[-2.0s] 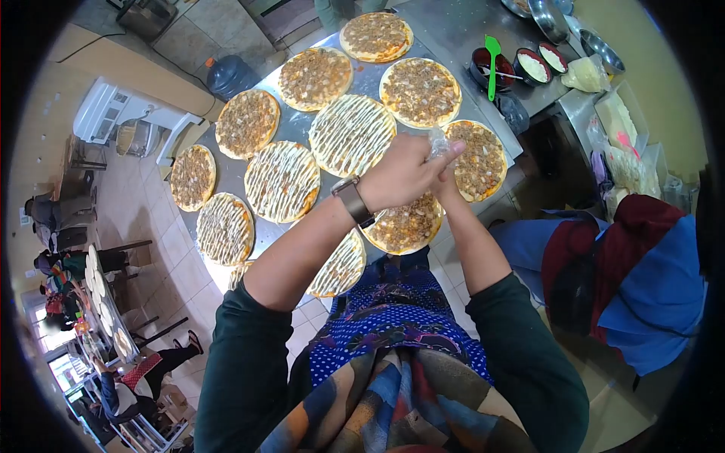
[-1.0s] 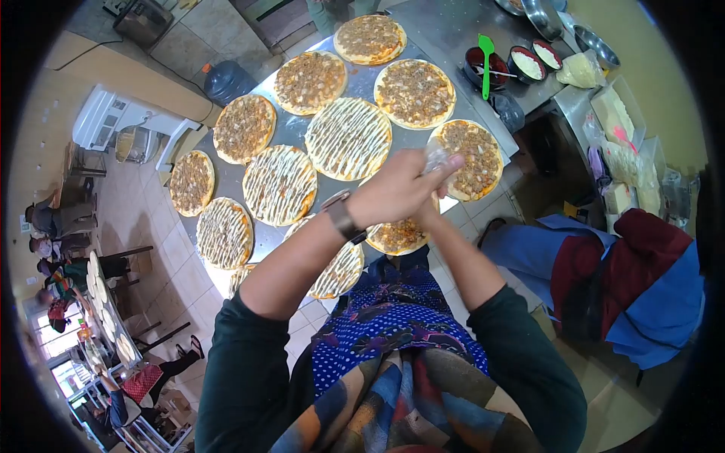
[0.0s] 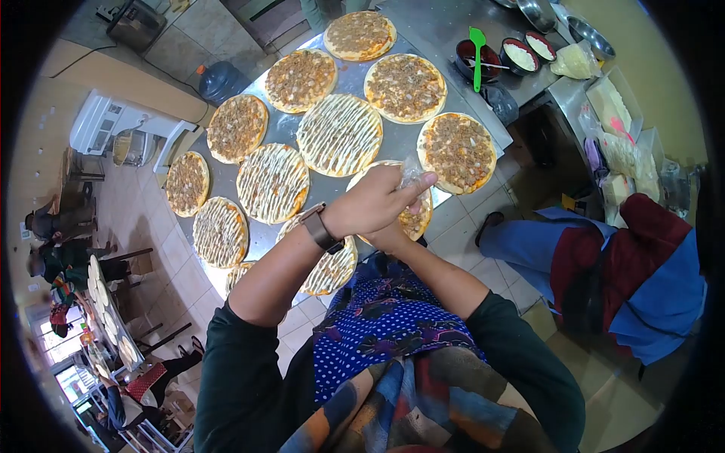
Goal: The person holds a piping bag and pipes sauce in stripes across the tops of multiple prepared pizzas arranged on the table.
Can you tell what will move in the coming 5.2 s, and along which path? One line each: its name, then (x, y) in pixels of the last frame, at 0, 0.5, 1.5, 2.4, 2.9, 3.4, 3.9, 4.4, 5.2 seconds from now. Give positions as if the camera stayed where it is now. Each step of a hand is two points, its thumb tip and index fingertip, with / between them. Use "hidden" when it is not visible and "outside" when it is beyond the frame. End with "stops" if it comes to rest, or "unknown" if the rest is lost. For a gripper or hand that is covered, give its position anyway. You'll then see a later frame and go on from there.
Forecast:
clear piping bag of white sauce: (410, 176) (425, 174) (460, 169) (467, 181) (462, 186) (444, 125) (421, 15) outside outside
left hand: (434, 179)/(414, 205) (448, 181)/(423, 208) (483, 179)/(455, 197) (493, 190)/(462, 209) (486, 196)/(455, 215) (469, 125)/(451, 141) outside/(437, 22) outside outside
right hand: (359, 211)/(361, 188) (371, 209)/(372, 185) (371, 219)/(369, 205) (413, 210)/(408, 187) (401, 211)/(404, 194) (413, 187)/(410, 156) (408, 56)/(404, 59) (378, 16)/(381, 21) (361, 16)/(358, 24)

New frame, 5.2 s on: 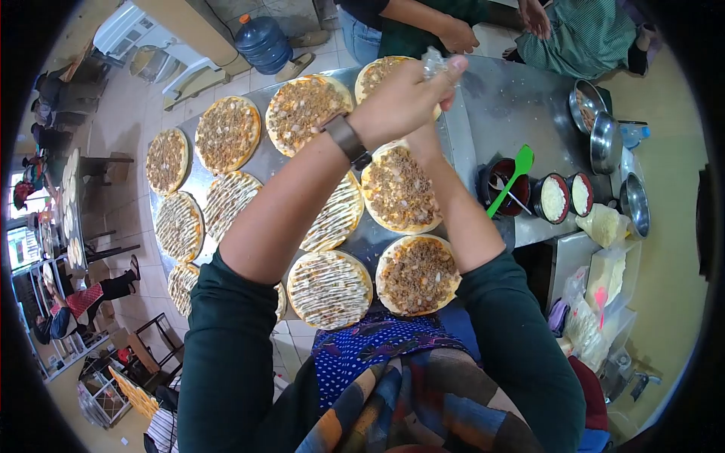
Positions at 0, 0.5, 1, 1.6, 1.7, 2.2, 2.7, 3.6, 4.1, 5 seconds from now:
clear piping bag of white sauce: (435, 68) (452, 86) (460, 105) (433, 117) (443, 119) (453, 125) (337, 183) (357, 307) (413, 311) (444, 299)
left hand: (471, 68)/(444, 107) (481, 89)/(455, 125) (488, 113)/(459, 141) (476, 123)/(441, 158) (476, 123)/(440, 161) (485, 129)/(452, 159) (260, 121)/(276, 169) (331, 319)/(329, 312) (387, 322)/(384, 309) (419, 302)/(415, 289)
right hand: (401, 97)/(393, 103) (424, 105)/(419, 103) (422, 123)/(421, 106) (419, 128)/(417, 119) (428, 133)/(426, 123) (411, 142)/(410, 131) (362, 203)/(376, 204) (391, 314)/(405, 304) (440, 321)/(441, 311) (470, 313)/(467, 300)

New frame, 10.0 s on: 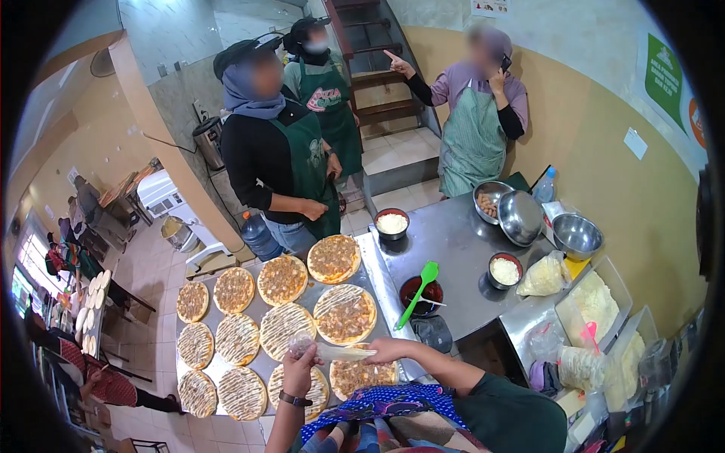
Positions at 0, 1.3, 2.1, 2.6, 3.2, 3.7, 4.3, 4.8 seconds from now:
clear piping bag of white sauce: (336, 353) (333, 342) (334, 300) (313, 294) (315, 264) (312, 261) (316, 269) (314, 276)
left hand: (313, 346)/(314, 345) (320, 336)/(328, 330) (329, 296)/(344, 303) (299, 270)/(309, 281) (301, 237)/(308, 253) (306, 232)/(311, 249) (309, 245)/(318, 258) (310, 255)/(315, 269)
right hand: (363, 363)/(374, 363) (353, 361)/(357, 360) (326, 316)/(317, 313) (321, 314)/(323, 325) (325, 291)/(326, 302) (307, 276)/(314, 289) (315, 277)/(316, 291) (312, 292)/(311, 297)

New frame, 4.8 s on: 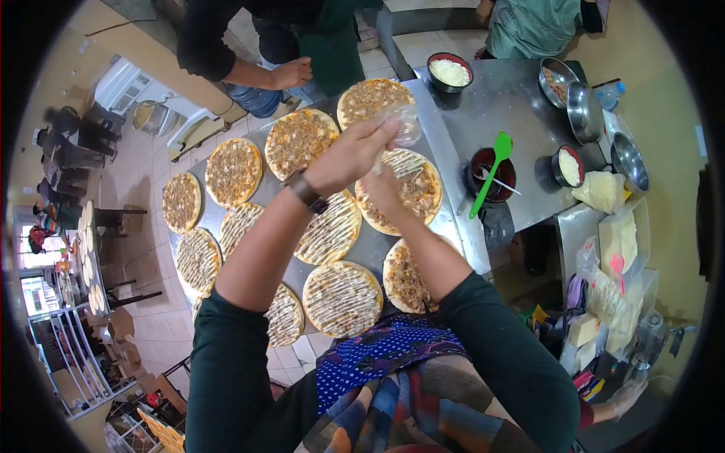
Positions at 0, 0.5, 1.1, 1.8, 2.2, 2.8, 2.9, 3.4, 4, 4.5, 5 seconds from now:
clear piping bag of white sauce: (383, 151) (402, 151) (462, 141) (406, 174) (414, 176) (462, 162) (467, 163) (462, 168) (464, 176) (477, 178) (467, 180)
left hand: (402, 122)/(402, 146) (413, 133)/(421, 146) (457, 138)/(457, 148) (428, 155)/(435, 165) (432, 159)/(437, 170) (466, 160)/(466, 166) (467, 160)/(467, 164) (467, 166)/(468, 173) (470, 172)/(469, 184) (478, 176)/(481, 188) (472, 180)/(475, 192)
right hand: (364, 169)/(363, 175) (379, 170)/(376, 174) (431, 144)/(425, 144) (374, 192)/(374, 188) (385, 185)/(384, 182) (424, 165)/(419, 163) (435, 158)/(429, 156) (416, 177)/(414, 170) (414, 182)/(411, 173) (434, 177)/(431, 172) (417, 195)/(416, 190)

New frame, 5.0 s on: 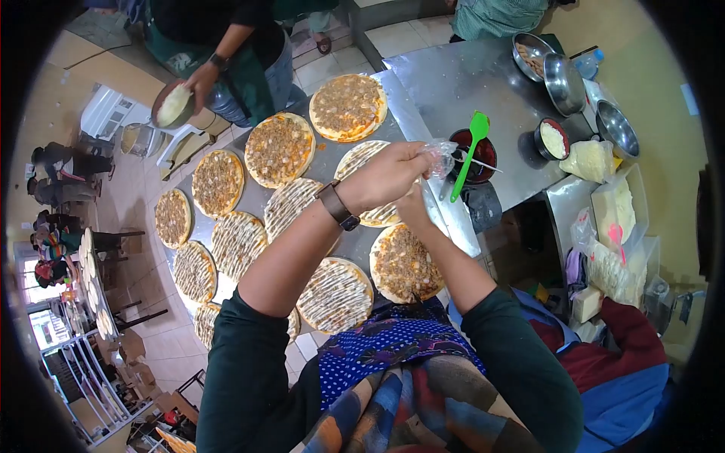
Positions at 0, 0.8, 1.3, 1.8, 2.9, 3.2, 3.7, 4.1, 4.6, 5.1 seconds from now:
clear piping bag of white sauce: (435, 162) (380, 133) (371, 124) (367, 173) (415, 203) (439, 201) (430, 223) (431, 230) (432, 243) (436, 249)
left hand: (432, 160)/(440, 172) (383, 115)/(393, 130) (373, 85)/(391, 114) (351, 111)/(358, 146) (434, 201)/(432, 223) (448, 210)/(443, 233) (446, 237)/(438, 252) (447, 243)/(441, 259) (449, 256)/(439, 267) (455, 269)/(449, 280)
right hand: (391, 184)/(389, 179) (368, 144)/(366, 154) (373, 122)/(371, 147) (386, 211)/(387, 228) (374, 219)/(366, 222) (400, 203)/(395, 208) (378, 236)/(374, 230) (387, 231)/(387, 215) (376, 249)/(371, 238) (370, 254)/(377, 231)

